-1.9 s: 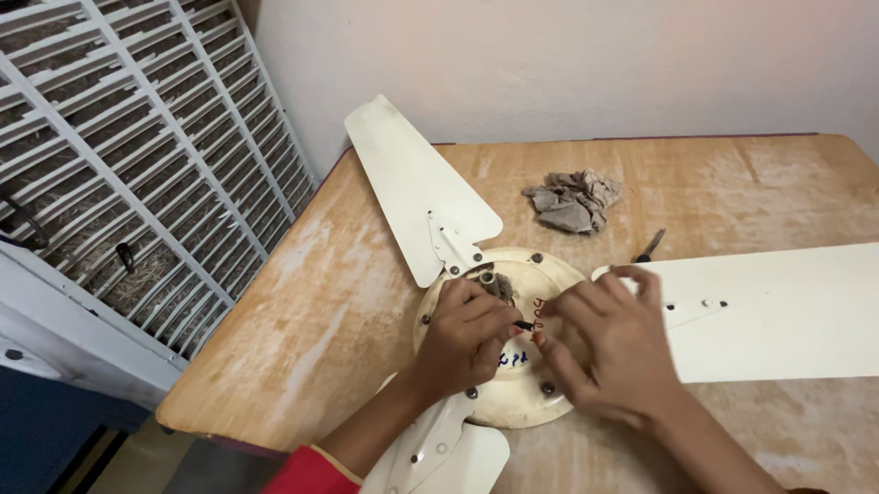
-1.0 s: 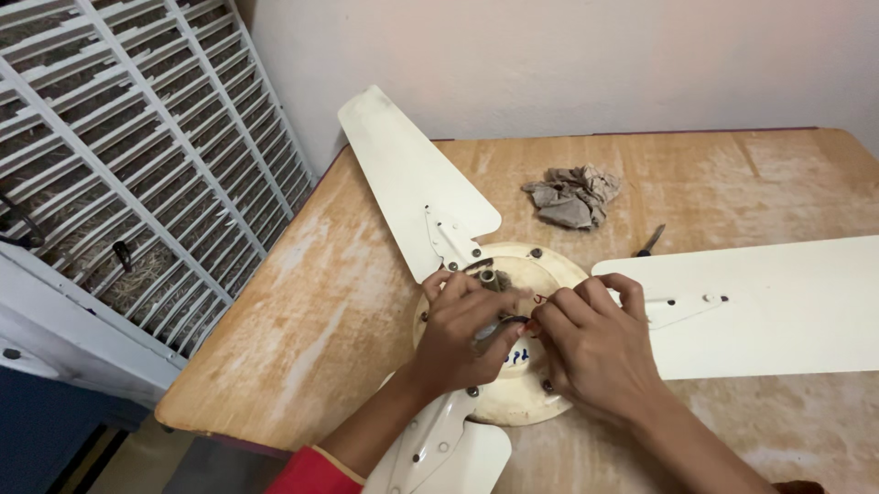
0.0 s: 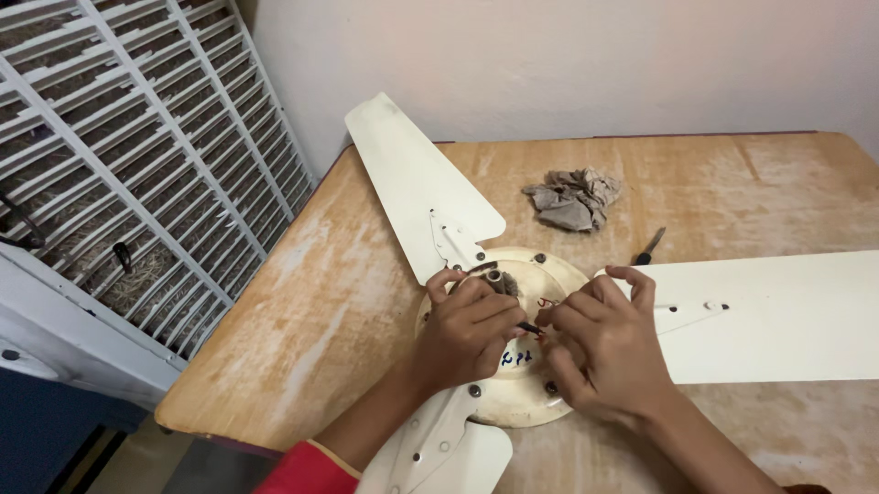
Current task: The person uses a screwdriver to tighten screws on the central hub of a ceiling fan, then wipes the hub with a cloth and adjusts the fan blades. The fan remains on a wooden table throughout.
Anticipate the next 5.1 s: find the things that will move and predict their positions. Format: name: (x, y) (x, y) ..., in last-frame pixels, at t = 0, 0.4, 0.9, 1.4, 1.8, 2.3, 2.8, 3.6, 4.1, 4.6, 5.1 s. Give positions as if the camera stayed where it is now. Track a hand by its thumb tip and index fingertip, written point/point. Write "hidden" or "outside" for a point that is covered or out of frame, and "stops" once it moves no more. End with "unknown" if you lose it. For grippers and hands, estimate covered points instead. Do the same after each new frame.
right hand: (552, 347)/(546, 326) (558, 336)/(545, 312) (537, 334)/(542, 329) (556, 341)/(537, 307) (542, 338)/(545, 328) (540, 321)/(541, 340) (545, 317)/(539, 333) (538, 339)/(534, 318) (539, 338)/(540, 309) (537, 338)/(535, 318) (549, 343)/(546, 324)

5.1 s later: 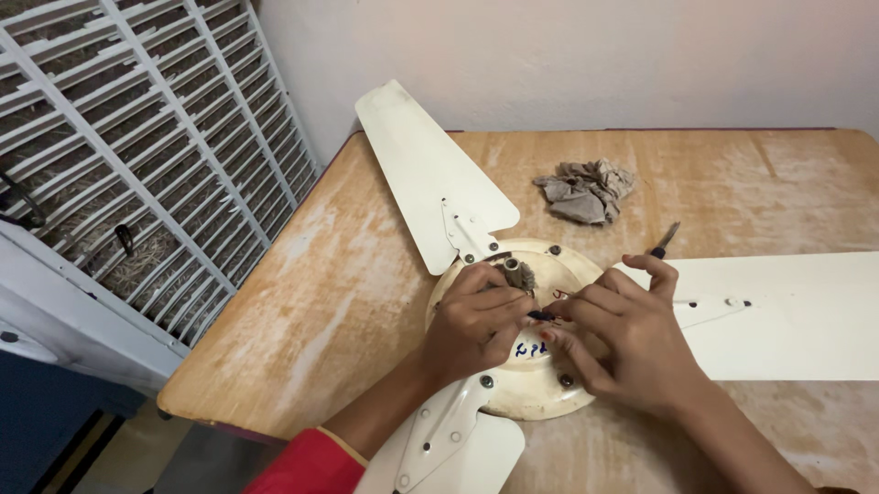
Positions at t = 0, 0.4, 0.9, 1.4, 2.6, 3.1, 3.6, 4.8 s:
right hand: (564, 336)/(561, 316) (570, 331)/(557, 309) (565, 331)/(557, 319) (551, 321)/(560, 314) (559, 332)/(558, 307) (549, 323)/(556, 312) (557, 317)/(553, 309) (541, 325)/(555, 293)

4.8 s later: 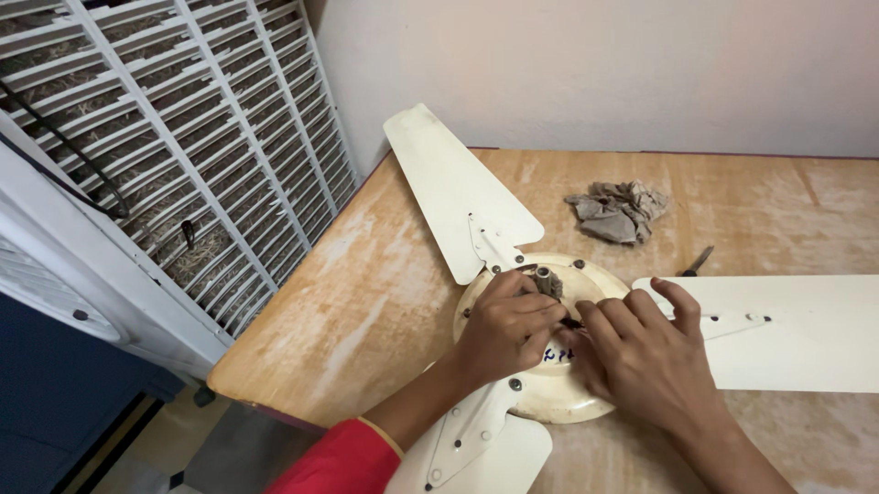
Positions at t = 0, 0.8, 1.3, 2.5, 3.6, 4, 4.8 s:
black-handled screwdriver: (698, 263) (698, 263) (698, 263) (711, 266) (705, 285) (654, 316) (625, 311)
left hand: (546, 322)/(563, 311) (558, 318)/(570, 311) (585, 346)/(583, 316) (693, 274)/(693, 267) (717, 350)/(705, 325) (542, 397)/(484, 344) (585, 435)/(481, 369)
right hand: (572, 337)/(587, 307) (573, 321)/(579, 332) (725, 252)/(730, 284) (765, 300)/(769, 307) (682, 293)/(688, 254) (610, 319)/(623, 300) (582, 347)/(606, 296)

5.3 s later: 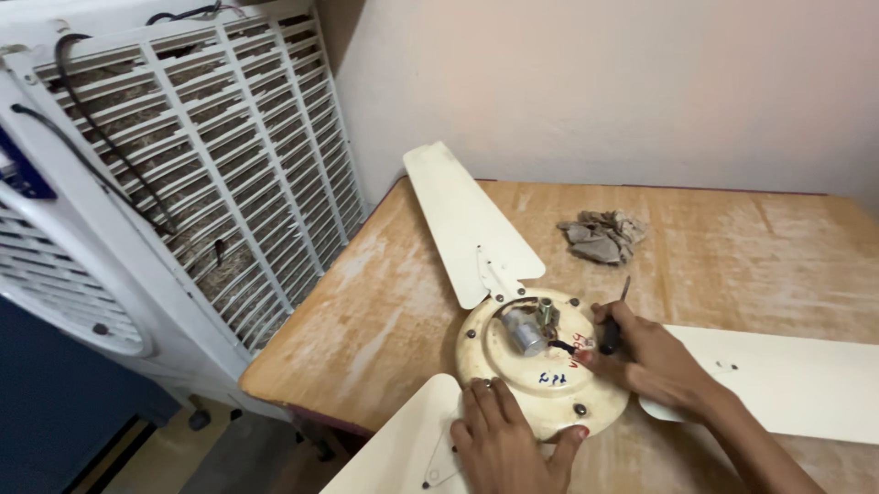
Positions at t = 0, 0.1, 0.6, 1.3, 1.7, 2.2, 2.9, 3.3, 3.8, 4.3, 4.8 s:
cream three-blade ceiling fan: (544, 361) (544, 362) (537, 359) (542, 351) (542, 351) (542, 351) (542, 351) (542, 351) (544, 360) (548, 358) (562, 371)
black-handled screwdriver: (614, 322) (617, 320) (656, 296) stops
crumpled grey-brown cloth: (602, 237) (602, 237) (602, 237) (602, 237) (602, 237) (598, 245) (691, 318) (682, 306) (588, 345) (610, 360) (553, 291)
left hand: (581, 433)/(492, 373) (603, 421)/(515, 362) (642, 338)/(640, 312) (665, 348)/(636, 336) (675, 337)/(628, 296) (674, 340)/(622, 293) (681, 364)/(647, 288) (627, 403)/(612, 361) (606, 442)/(527, 369) (586, 441)/(503, 350) (604, 459)/(519, 351)
right hand: (575, 354)/(598, 320) (577, 344)/(602, 321) (646, 315)/(664, 297) (633, 315)/(635, 300) (627, 265)/(631, 239) (621, 254)/(621, 234) (665, 338)/(665, 325) (666, 300)/(656, 296) (591, 391)/(593, 347) (606, 409)/(608, 363) (556, 316)/(563, 305)

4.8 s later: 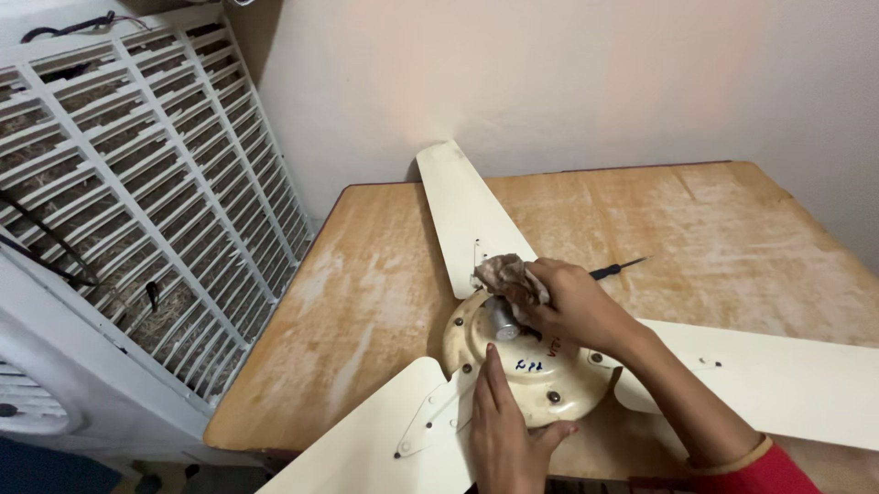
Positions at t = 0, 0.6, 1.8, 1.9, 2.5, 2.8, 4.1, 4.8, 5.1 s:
crumpled grey-brown cloth: (511, 279) (530, 275) (697, 293) stops
left hand: (578, 431)/(486, 342) (512, 346)/(489, 309) (496, 319)/(495, 291) (494, 319)/(496, 292) (505, 339)/(513, 314) (509, 338)/(518, 316) (519, 342)/(524, 315) (526, 339)/(525, 319) (525, 342)/(531, 320)
right hand: (516, 302)/(522, 291) (542, 289)/(544, 289) (577, 285)/(594, 261) (561, 294)/(569, 272) (541, 340)/(534, 330) (546, 340)/(540, 319) (564, 337)/(553, 323) (548, 326)/(544, 329) (551, 343)/(544, 333)

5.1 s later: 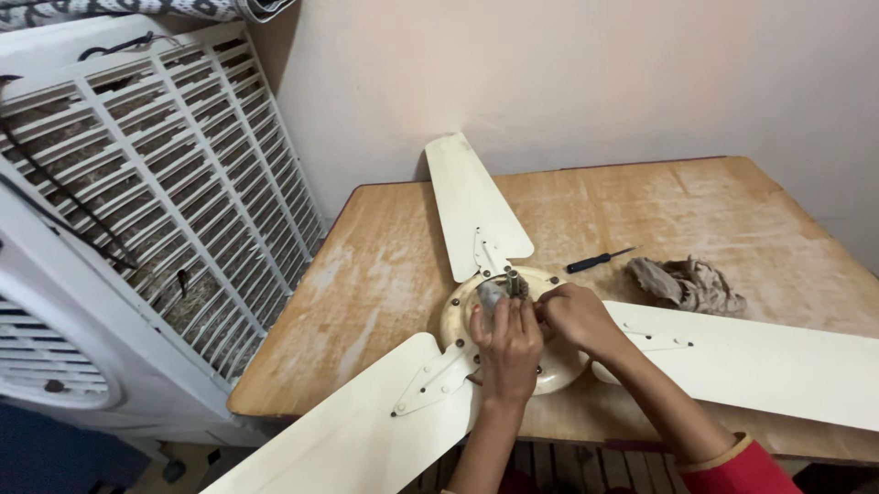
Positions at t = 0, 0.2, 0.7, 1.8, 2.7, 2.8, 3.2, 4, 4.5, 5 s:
cream three-blade ceiling fan: (516, 329) (519, 329) (518, 330) (528, 313) (526, 316) (524, 316) (531, 319) (522, 331) (519, 331) (514, 332)
left hand: (521, 318)/(526, 298) (523, 313)/(528, 295) (518, 309)/(518, 283) (536, 268)/(513, 267) (521, 304)/(505, 266) (524, 310)/(506, 260) (517, 324)/(509, 268) (525, 325)/(508, 284) (535, 317)/(517, 271) (519, 308)/(507, 274)
right hand: (546, 320)/(540, 312) (546, 314)/(551, 322) (551, 288)/(544, 327) (597, 319)/(593, 301) (513, 274)/(516, 259) (513, 275)/(512, 260) (521, 282)/(520, 278) (513, 292)/(507, 285) (610, 347)/(590, 297) (609, 329)/(588, 292)

